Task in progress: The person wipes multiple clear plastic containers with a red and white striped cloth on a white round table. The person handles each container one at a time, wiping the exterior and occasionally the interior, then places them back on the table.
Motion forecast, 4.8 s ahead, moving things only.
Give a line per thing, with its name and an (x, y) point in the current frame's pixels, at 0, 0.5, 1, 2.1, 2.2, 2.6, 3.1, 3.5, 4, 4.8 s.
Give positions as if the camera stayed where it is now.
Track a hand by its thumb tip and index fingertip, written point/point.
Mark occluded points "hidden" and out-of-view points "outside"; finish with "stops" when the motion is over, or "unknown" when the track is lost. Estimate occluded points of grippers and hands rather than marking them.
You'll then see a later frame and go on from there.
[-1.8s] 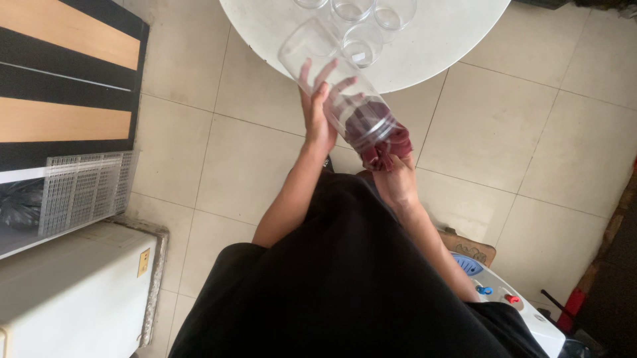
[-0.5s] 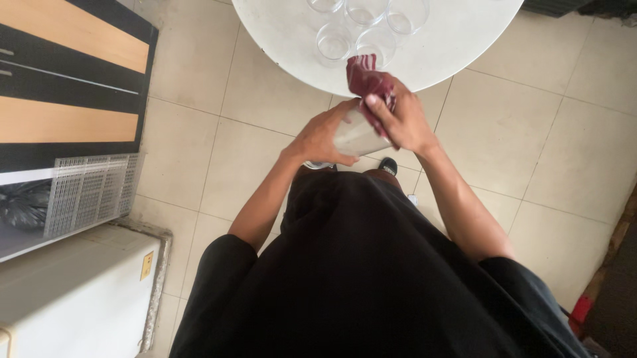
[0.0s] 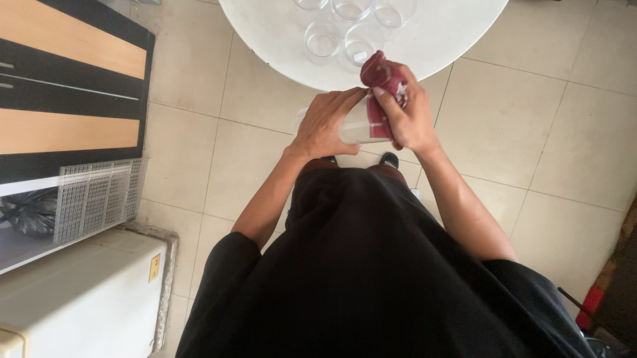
red and white striped cloth: (383, 92) (432, 79) (488, 69) (490, 104) (500, 81) outside outside outside outside (416, 99)
tall clear plastic jar: (348, 121) (390, 97) (445, 88) (445, 57) (449, 47) outside outside outside outside hidden
left hand: (357, 146)/(364, 89) (389, 131)/(386, 67) (453, 130)/(439, 61) (434, 37)/(420, 49) (436, 26)/(429, 43) outside outside outside outside (404, 94)/(388, 79)
right hand: (380, 92)/(382, 73) (452, 91)/(438, 69) (495, 77)/(478, 62) (470, 123)/(499, 81) (481, 99)/(506, 59) outside outside outside outside (426, 92)/(413, 85)

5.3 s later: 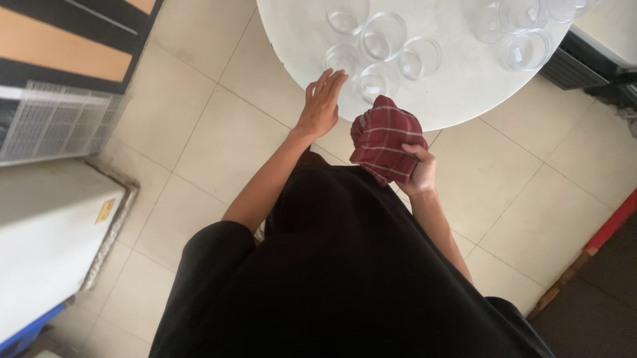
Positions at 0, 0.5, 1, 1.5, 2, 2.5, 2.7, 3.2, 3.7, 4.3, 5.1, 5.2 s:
red and white striped cloth: (386, 141) (374, 108) (384, 87) (432, 142) (468, 177) (469, 174) (468, 172) (460, 197) (430, 189) (453, 206) (449, 193) (458, 206)
short clear plastic jar: (341, 61) (322, 79) (367, 111) (419, 146) (452, 179) (439, 177) (438, 170) (451, 160) (432, 172) (453, 173) (446, 166) (453, 180)
left hand: (329, 104)/(344, 77) (325, 91)/(337, 90) (361, 106)/(375, 120) (423, 145)/(421, 157) (469, 160)/(435, 178) (448, 135)/(424, 170) (461, 129)/(445, 144) (451, 174)/(449, 131) (449, 150)/(449, 142) (444, 202)/(456, 137) (442, 184)/(449, 138) (443, 211)/(475, 166)
right hand: (409, 146)/(397, 127) (367, 130)/(374, 107) (381, 92)/(394, 72) (434, 141)/(438, 118) (502, 168)/(454, 155) (463, 177)/(470, 150) (477, 152)/(467, 154) (456, 191)/(449, 178) (419, 206)/(423, 189) (450, 197)/(445, 180) (438, 203)/(436, 193) (448, 214)/(444, 196)

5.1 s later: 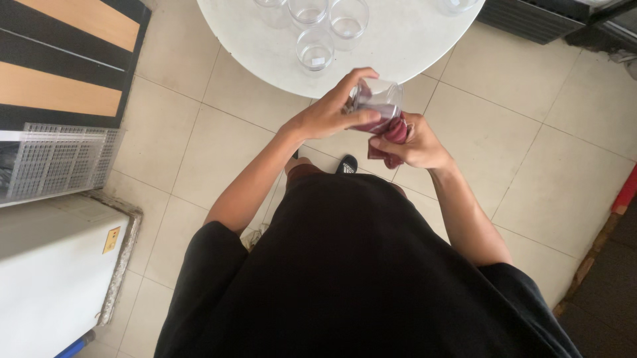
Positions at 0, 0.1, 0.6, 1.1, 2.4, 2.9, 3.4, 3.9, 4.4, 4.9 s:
red and white striped cloth: (386, 131) (393, 139) (429, 123) (417, 114) (422, 143) (435, 102) (439, 90) (445, 90) (423, 91) (364, 118)
short clear plastic jar: (376, 104) (380, 112) (357, 82) (396, 100) (427, 113) (417, 93) (430, 31) (426, 27) (423, 13) (423, 13)
left hand: (373, 120)/(375, 79) (379, 146)/(393, 92) (363, 107)/(339, 55) (387, 120)/(377, 113) (423, 102)/(410, 127) (425, 77)/(415, 98) (439, 51)/(440, 44) (433, 59)/(437, 36) (418, 88)/(407, 68) (350, 98)/(348, 98)
right hand: (378, 143)/(375, 135) (386, 149)/(378, 133) (446, 125)/(437, 98) (425, 112)/(415, 106) (463, 105)/(427, 97) (426, 94)/(428, 89) (442, 75)/(436, 70) (456, 86)/(448, 78) (446, 87)/(427, 75) (365, 117)/(362, 108)

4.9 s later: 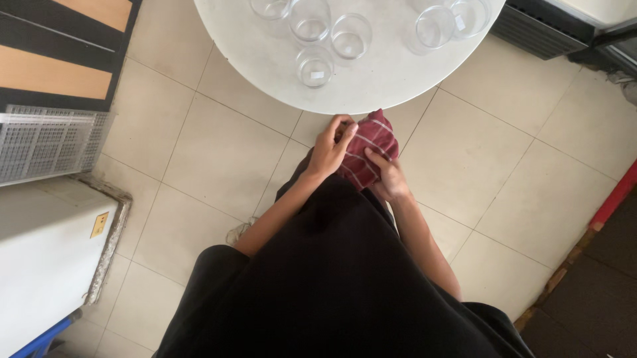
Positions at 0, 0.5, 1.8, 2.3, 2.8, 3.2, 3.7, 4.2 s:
red and white striped cloth: (367, 149) (367, 130) (256, 118) (254, 148) (315, 186) (363, 134) (375, 153) (378, 157)
medium clear plastic jar: (315, 66) (309, 84) (230, 127) (243, 134) (305, 157) (367, 117) (372, 122) (384, 128)
left hand: (355, 129)/(353, 127) (325, 104)/(322, 105) (222, 55)/(223, 97) (226, 106)/(256, 112) (304, 156)/(314, 120) (347, 116)/(354, 78) (346, 146)/(355, 80) (377, 145)/(381, 81)
right hand: (369, 150)/(366, 137) (378, 133)/(371, 120) (250, 109)/(255, 110) (244, 165)/(247, 142) (311, 193)/(299, 169) (341, 156)/(345, 122) (386, 176)/(367, 119) (372, 182)/(357, 141)

